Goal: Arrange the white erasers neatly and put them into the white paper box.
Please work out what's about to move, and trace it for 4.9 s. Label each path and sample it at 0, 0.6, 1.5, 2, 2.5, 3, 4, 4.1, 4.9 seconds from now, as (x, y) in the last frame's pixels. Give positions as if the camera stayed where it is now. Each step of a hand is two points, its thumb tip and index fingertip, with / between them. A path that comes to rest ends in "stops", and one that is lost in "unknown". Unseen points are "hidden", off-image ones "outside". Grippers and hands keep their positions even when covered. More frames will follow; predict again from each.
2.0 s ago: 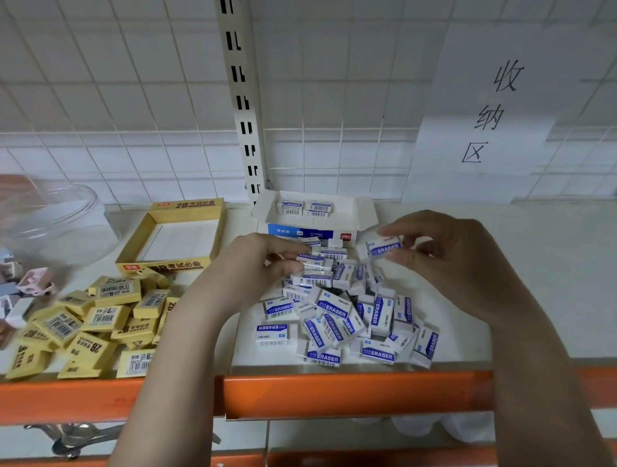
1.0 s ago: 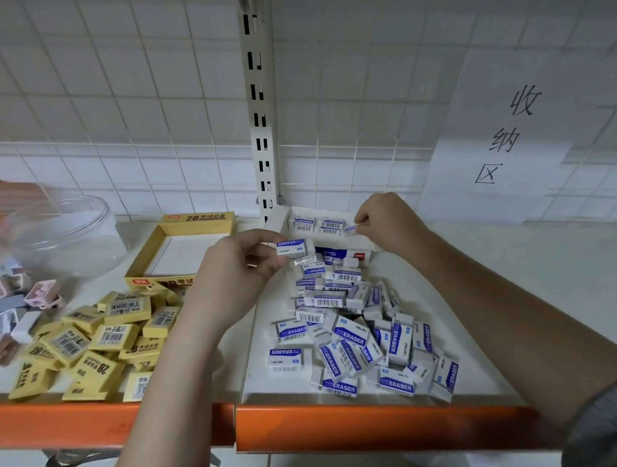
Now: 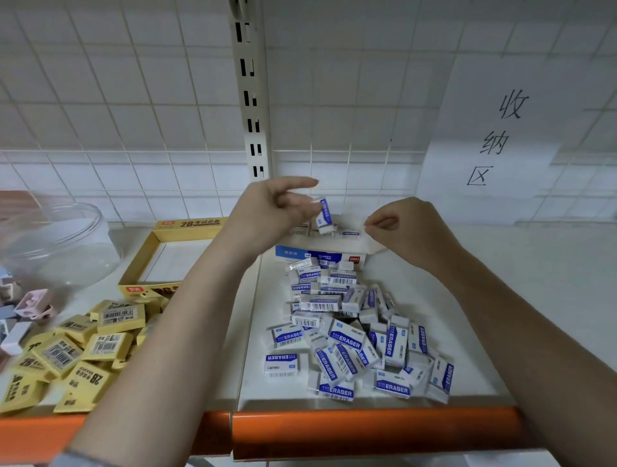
white eraser with blue sleeve: (323, 215) (357, 220) (356, 227) (351, 232) stops
white eraser with blue sleeve: (340, 266) (340, 266) (340, 266) (340, 266) (333, 268) (382, 263) (299, 231) stops
white eraser with blue sleeve: (304, 265) (304, 265) (304, 265) (304, 265) (304, 265) (308, 264) (258, 274) (254, 274) (256, 245)
left hand: (318, 207)/(320, 182) (358, 212)/(365, 208) (348, 229)/(353, 224) (328, 226)/(336, 220) (281, 249)/(292, 244) (315, 267)/(316, 253) (274, 280)/(265, 253) (265, 280)/(259, 257) (259, 252)/(260, 236)
right hand: (371, 227)/(365, 227) (398, 277)/(386, 277) (393, 287)/(381, 277) (376, 283)/(366, 266) (322, 266)/(333, 274) (386, 272)/(376, 252) (308, 235)/(305, 237) (309, 236)/(308, 236) (307, 237)/(313, 238)

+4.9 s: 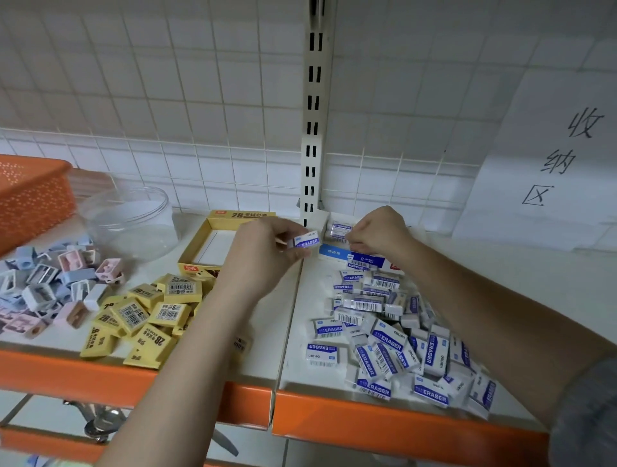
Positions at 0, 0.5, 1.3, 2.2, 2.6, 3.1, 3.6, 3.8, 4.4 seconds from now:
white eraser with blue sleeve: (306, 240) (340, 226) (343, 233) stops
white eraser with blue sleeve: hidden hidden (395, 303) (425, 266) (380, 237) (366, 234) (363, 238) (367, 238) hidden
white eraser with blue sleeve: (362, 303) (362, 303) (362, 303) (364, 302) (368, 301) (347, 270) (332, 255) (334, 237) (366, 236)
left hand: (307, 246)/(309, 232) (335, 230)/(341, 221) (335, 230)/(337, 230) (356, 306)/(358, 290) (360, 307)/(364, 287) (335, 274)/(346, 254) (320, 259)/(328, 243) (321, 239)/(329, 225) (354, 231)/(360, 226)
right hand: (350, 239)/(354, 241) (396, 271)/(392, 261) (385, 312)/(383, 280) (406, 266)/(404, 254) (379, 240)/(373, 223) (363, 238)/(363, 232) (373, 239)/(366, 237) (380, 234)/(374, 233) (414, 291)/(407, 278)

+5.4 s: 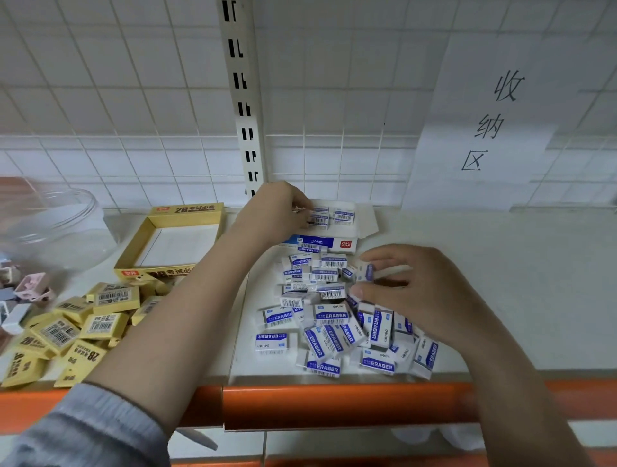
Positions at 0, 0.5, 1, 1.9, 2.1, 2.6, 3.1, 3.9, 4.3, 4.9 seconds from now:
white eraser with blue sleeve: (364, 277) (392, 249) (388, 224) (340, 218) (339, 219) (339, 221) (342, 220) (342, 222) (343, 227) hidden
white eraser with blue sleeve: (324, 275) (324, 277) (310, 253) (287, 249) (291, 250) (294, 250) (296, 248) (311, 227) (330, 209) (345, 220)
left hand: (307, 205)/(312, 202) (332, 265)/(331, 242) (304, 254)/(297, 234) (287, 252)/(280, 231) (287, 253)/(284, 232) (292, 254)/(288, 231) (291, 252)/(289, 231) (307, 230)/(306, 213) (326, 208)/(325, 197) (339, 217)/(341, 210)
right hand: (347, 287)/(350, 254) (378, 272)/(391, 217) (379, 227)/(376, 200) (342, 215)/(345, 208) (342, 214)/(344, 210) (338, 216)/(348, 210) (345, 216)/(355, 214) (352, 217)/(352, 218) (377, 260)/(370, 250) (379, 303)/(370, 284)

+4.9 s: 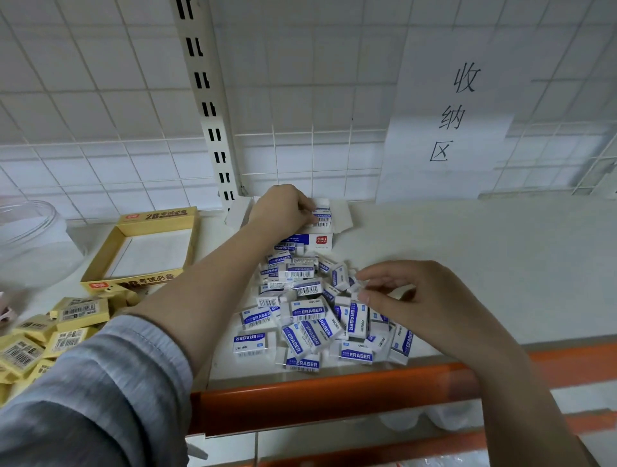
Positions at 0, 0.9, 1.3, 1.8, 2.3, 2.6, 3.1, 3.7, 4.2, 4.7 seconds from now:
white eraser with blue sleeve: (358, 319) (357, 315) (378, 265) (374, 262) (304, 189) (270, 216) (266, 224) (261, 225) (264, 226) hidden
white eraser with blue sleeve: (308, 309) (308, 309) (308, 309) (306, 309) (268, 280) (228, 264) (214, 260) (206, 259) (215, 235) (265, 216)
left hand: (314, 213)/(316, 206) (302, 245)/(307, 234) (286, 273)/(293, 266) (305, 320)/(304, 291) (269, 286)/(262, 270) (235, 271)/(222, 265) (221, 265)/(203, 266) (211, 265)/(197, 259) (214, 237)/(207, 226) (260, 216)/(256, 205)
right hand: (354, 295)/(344, 277) (348, 334)/(335, 281) (364, 288)/(370, 225) (358, 277)/(362, 267) (308, 189)/(301, 177) (279, 214)/(280, 218) (266, 228)/(283, 222) (271, 224)/(267, 225) (282, 217)/(277, 216) (329, 243)/(321, 236)

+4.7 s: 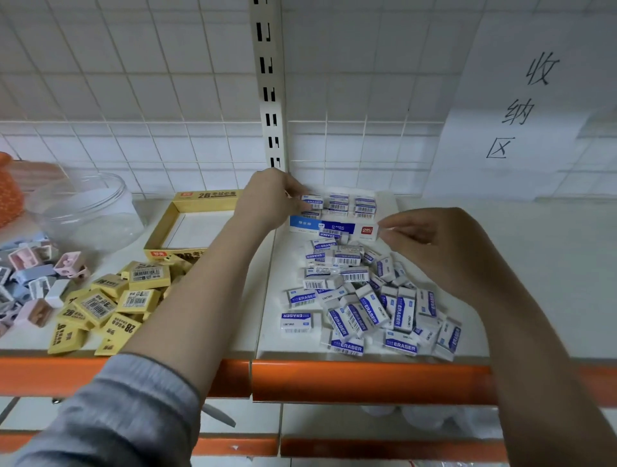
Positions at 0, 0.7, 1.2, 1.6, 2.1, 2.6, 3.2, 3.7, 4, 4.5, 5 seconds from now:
white eraser with blue sleeve: (426, 302) (426, 302) (426, 302) (430, 289) (435, 266) (396, 258) (353, 209) (334, 211) (336, 211) stops
white eraser with blue sleeve: (334, 296) (334, 296) (334, 296) (334, 296) (326, 283) (308, 260) (283, 248) (272, 248) (272, 251) (275, 249) (278, 228)
left hand: (308, 202)/(304, 191) (298, 198)/(306, 196) (312, 212)/(317, 208) (319, 236)/(327, 228) (333, 295)/(339, 268) (323, 275)/(325, 249) (299, 257)/(294, 240) (289, 254)/(282, 239) (287, 256)/(283, 242) (295, 258)/(289, 229) (289, 231)/(291, 206)
right hand: (381, 234)/(373, 226) (386, 263)/(380, 247) (391, 308)/(389, 258) (400, 305)/(402, 255) (390, 280)/(410, 260) (392, 236)/(390, 235) (356, 220)/(346, 203) (332, 218)/(336, 205) (334, 215)/(341, 205) (334, 217)/(344, 210) (359, 203)/(361, 206)

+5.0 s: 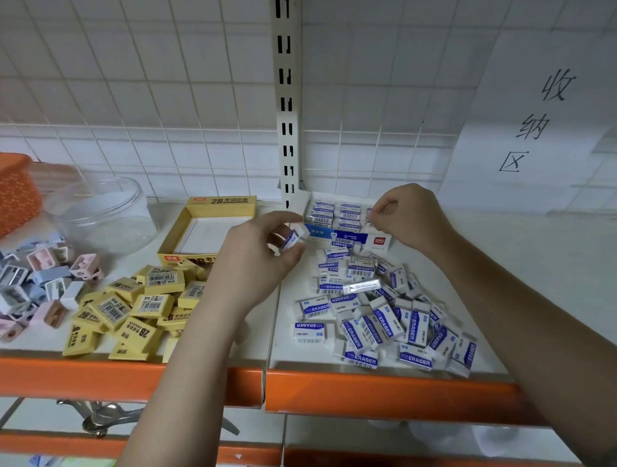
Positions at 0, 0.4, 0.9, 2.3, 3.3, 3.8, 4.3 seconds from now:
white eraser with blue sleeve: (294, 237) (340, 212) (355, 217) (352, 223) stops
white eraser with blue sleeve: (418, 326) (418, 326) (418, 326) (431, 316) (459, 265) (388, 217) (375, 219)
white eraser with blue sleeve: (361, 286) (361, 286) (361, 286) (361, 286) (368, 264) (344, 240) (327, 238)
left hand: (304, 240)/(307, 215) (346, 198)/(329, 198) (353, 205)/(342, 208) (340, 220)/(346, 219) (375, 264)/(371, 257) (350, 242)/(344, 233) (329, 238)/(323, 229)
right hand: (372, 213)/(373, 216) (401, 237)/(398, 241) (413, 274)/(410, 273) (410, 315)/(417, 305) (450, 260)/(463, 246) (396, 220)/(388, 210) (373, 221)/(379, 213)

